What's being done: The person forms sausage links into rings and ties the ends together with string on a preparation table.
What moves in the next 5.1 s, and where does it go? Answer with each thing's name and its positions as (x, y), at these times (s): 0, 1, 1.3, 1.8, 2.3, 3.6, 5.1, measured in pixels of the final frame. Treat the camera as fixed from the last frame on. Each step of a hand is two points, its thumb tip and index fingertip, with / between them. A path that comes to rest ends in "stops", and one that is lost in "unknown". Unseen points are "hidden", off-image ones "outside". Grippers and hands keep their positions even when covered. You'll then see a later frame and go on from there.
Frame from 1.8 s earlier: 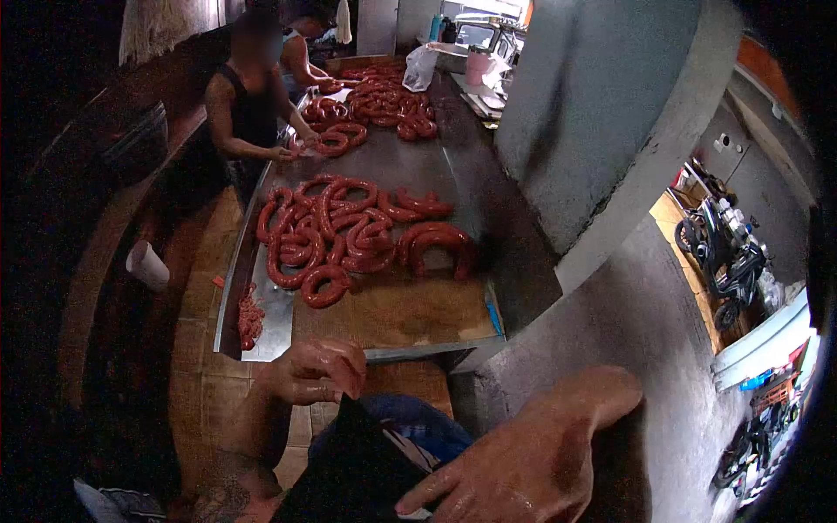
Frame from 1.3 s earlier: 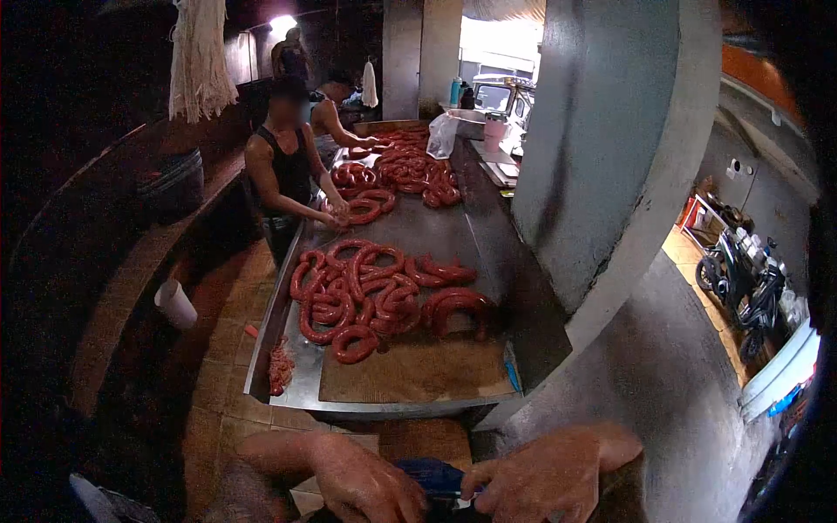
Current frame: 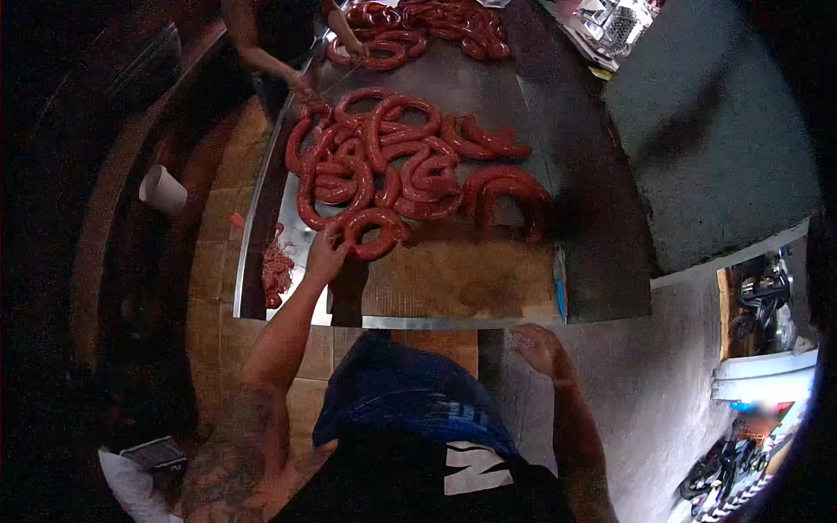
long coiled red sausage: (370, 170) (395, 113) (375, 117) (367, 148) (399, 148) (458, 178) (397, 176)
left hand: (352, 243)/(343, 223) (394, 111)/(405, 120) (336, 176)/(342, 180) (423, 292)/(420, 273) (344, 347)/(332, 327) (457, 286)/(449, 269) (460, 287)/(454, 303)
right hand: (518, 341)/(518, 325) (530, 266)/(536, 245) (526, 284)/(526, 269) (432, 263)/(433, 245) (405, 290)/(404, 290) (530, 244)/(528, 240) (470, 296)/(472, 292)

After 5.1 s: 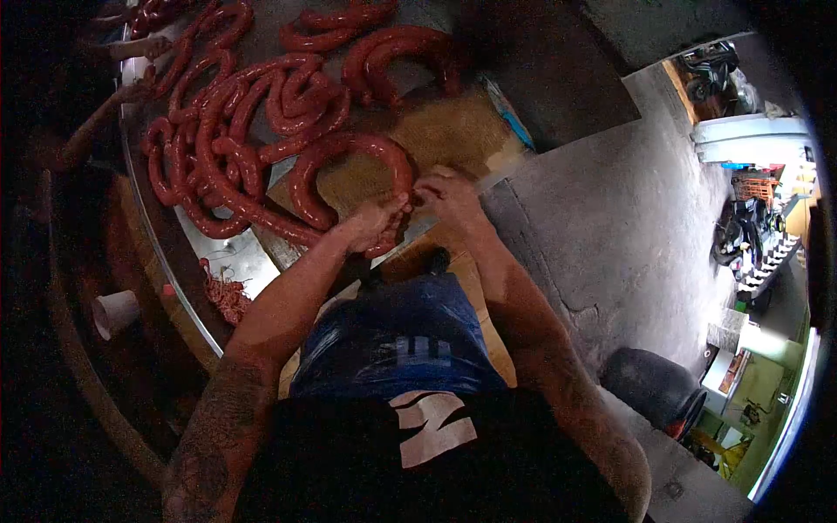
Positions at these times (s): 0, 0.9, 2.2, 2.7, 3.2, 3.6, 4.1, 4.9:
long coiled red sausage: (229, 146) (261, 113) (242, 134) (239, 134) (227, 139) (237, 130) (225, 137) (234, 132)
short thin string: (412, 199) (426, 199) (414, 203) (427, 197) (402, 193) (496, 212) (422, 204) (475, 207)
right hand: (421, 190)/(421, 184) (475, 194)/(470, 182) (422, 206)/(417, 205) (495, 175)/(499, 163) (401, 175)/(394, 168) (576, 235)/(569, 230) (426, 208)/(424, 192) (572, 221)/(568, 217)

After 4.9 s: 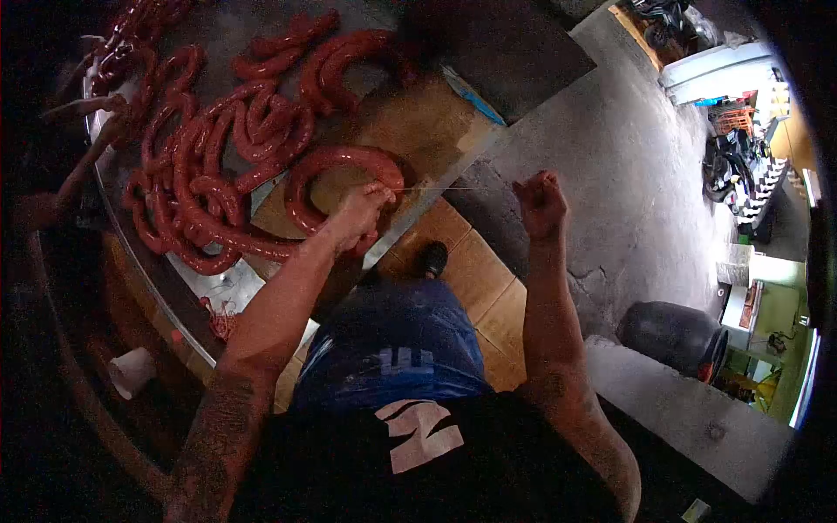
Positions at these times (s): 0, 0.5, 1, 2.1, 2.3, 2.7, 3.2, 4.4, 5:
long coiled red sausage: (205, 167) (205, 169) (197, 175) (195, 176) (189, 177) (191, 189) (186, 197) (199, 172) (204, 183)
short thin string: (451, 190) (416, 191) (393, 187) hidden hidden hidden (339, 234) (359, 161) (343, 172)
left hand: (386, 189)/(390, 200) (393, 196)/(395, 203) (387, 185)/(392, 199) (234, 292)/(229, 283) (301, 328)/(285, 319) (163, 233)/(164, 238) (299, 213)/(314, 205) (323, 171)/(336, 176) (333, 172)/(342, 176)
right hand: (550, 182)/(546, 180) (452, 161)/(447, 151) (392, 192)/(384, 189) (484, 127)/(483, 131) (467, 150)/(460, 142) (423, 235)/(413, 231) (392, 281)/(380, 270) (377, 185)/(364, 172) (358, 173)/(346, 170)

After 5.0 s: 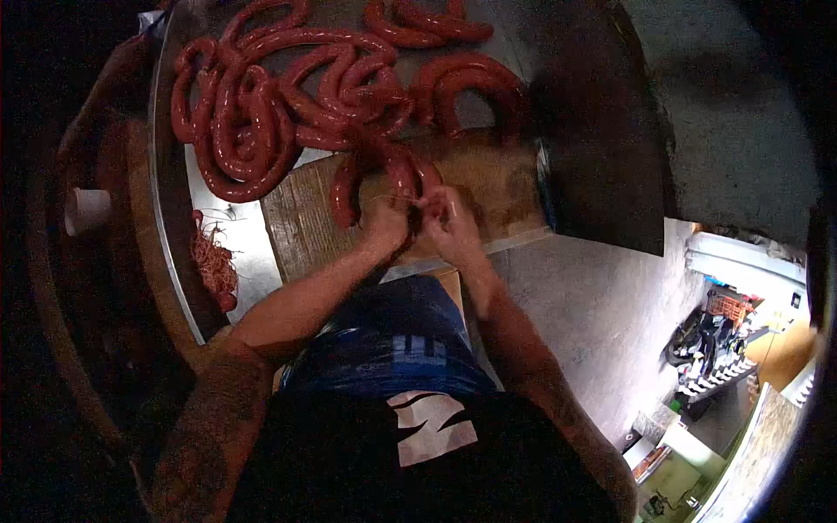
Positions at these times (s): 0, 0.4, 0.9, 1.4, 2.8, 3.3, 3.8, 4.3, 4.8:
long coiled red sausage: (272, 111) (268, 109) (281, 100) (284, 93) (283, 100) (299, 106) (290, 112) stops
short thin string: (412, 200) (409, 176) (405, 196) (469, 201) (442, 200) (437, 215) (449, 222) (443, 216) (433, 214)
left hand: (402, 192)/(405, 196) (399, 171)/(405, 184) (397, 189)/(404, 203) (403, 195)/(404, 202) (421, 196)/(419, 200) (431, 226)/(427, 210) (433, 234)/(431, 217) (432, 228)/(431, 213) (430, 205)/(432, 213)
right hand: (429, 216)/(420, 206) (394, 183)/(383, 182) (414, 203)/(406, 198) (555, 203)/(544, 191) (486, 198)/(472, 190) (434, 222)/(427, 234) (463, 209)/(453, 197) (456, 223)/(450, 200) (430, 205)/(424, 197)

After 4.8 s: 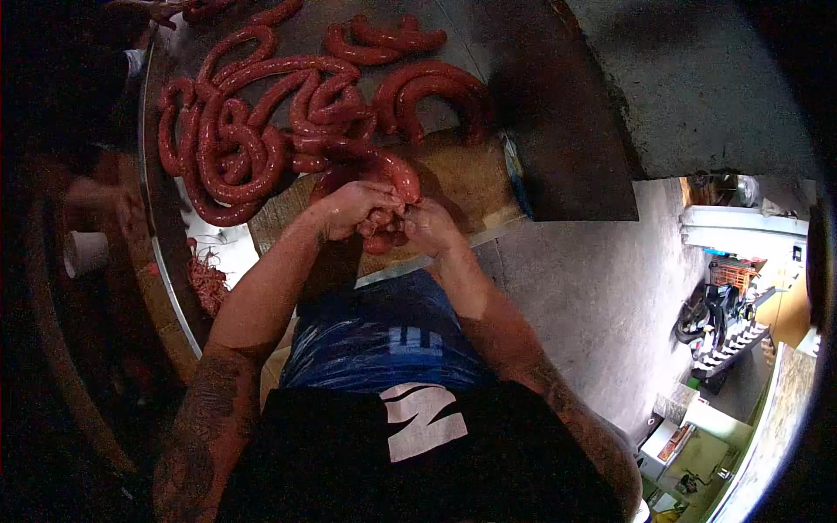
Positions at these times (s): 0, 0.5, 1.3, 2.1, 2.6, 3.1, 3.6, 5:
blue-handled knife: (515, 179) (515, 179) (515, 179) (515, 179) (516, 173) (483, 207) (408, 300) (514, 185)
short thin string: (403, 212) (428, 218) hidden (429, 223) (410, 254) (390, 289) (368, 325) hidden
left hand: (396, 202)/(399, 210) (392, 210)/(392, 214) (412, 252)/(420, 228) (388, 226)/(386, 230) (365, 264)/(371, 249) (377, 321)/(374, 312) (349, 336)/(348, 329) unknown
right hand: (400, 205)/(394, 199) (482, 211)/(472, 213) (406, 222)/(398, 203) (464, 216)/(459, 216) (517, 191)/(518, 185) (491, 228)/(488, 206) (429, 308)/(409, 293) (460, 291)/(470, 267)

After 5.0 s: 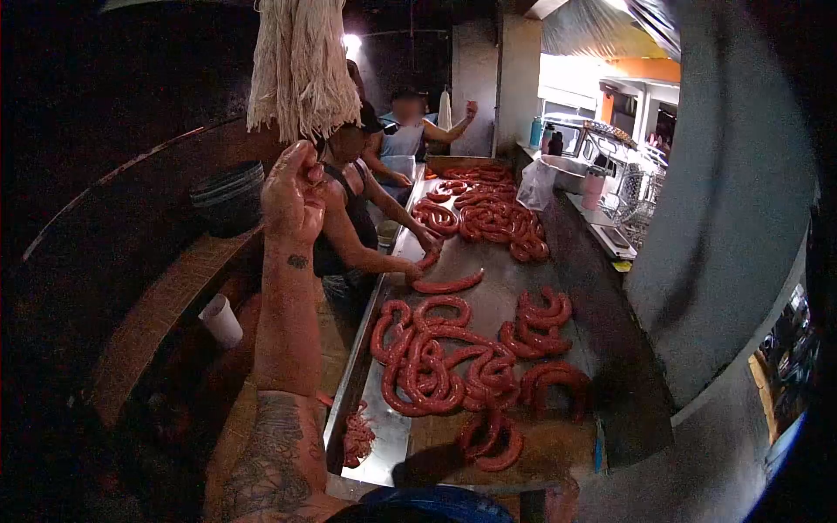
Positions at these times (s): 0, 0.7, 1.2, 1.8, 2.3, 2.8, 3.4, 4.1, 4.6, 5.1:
short curved red sausage piece: (507, 425) (507, 425) (507, 425) (507, 425) (507, 425) (507, 425) (507, 425) (507, 425) (492, 403) (484, 406)
long white string: hidden hidden (304, 143) (489, 444) (599, 447) hidden hidden hidden hidden hidden
left hand: (294, 148)/(305, 145) (297, 146)/(304, 153) (299, 142)/(306, 143) outside (542, 335)/(540, 340) (461, 396)/(451, 385) (453, 447)/(459, 434) (515, 450)/(501, 449) (506, 451)/(493, 451) (511, 443)/(499, 443)
right hand: (547, 488)/(557, 479) outside/(589, 521) outside/(583, 519) (628, 482)/(624, 475) outside outside (463, 383)/(456, 389) (498, 408)/(493, 411) (512, 403)/(505, 399) (542, 398)/(542, 387)

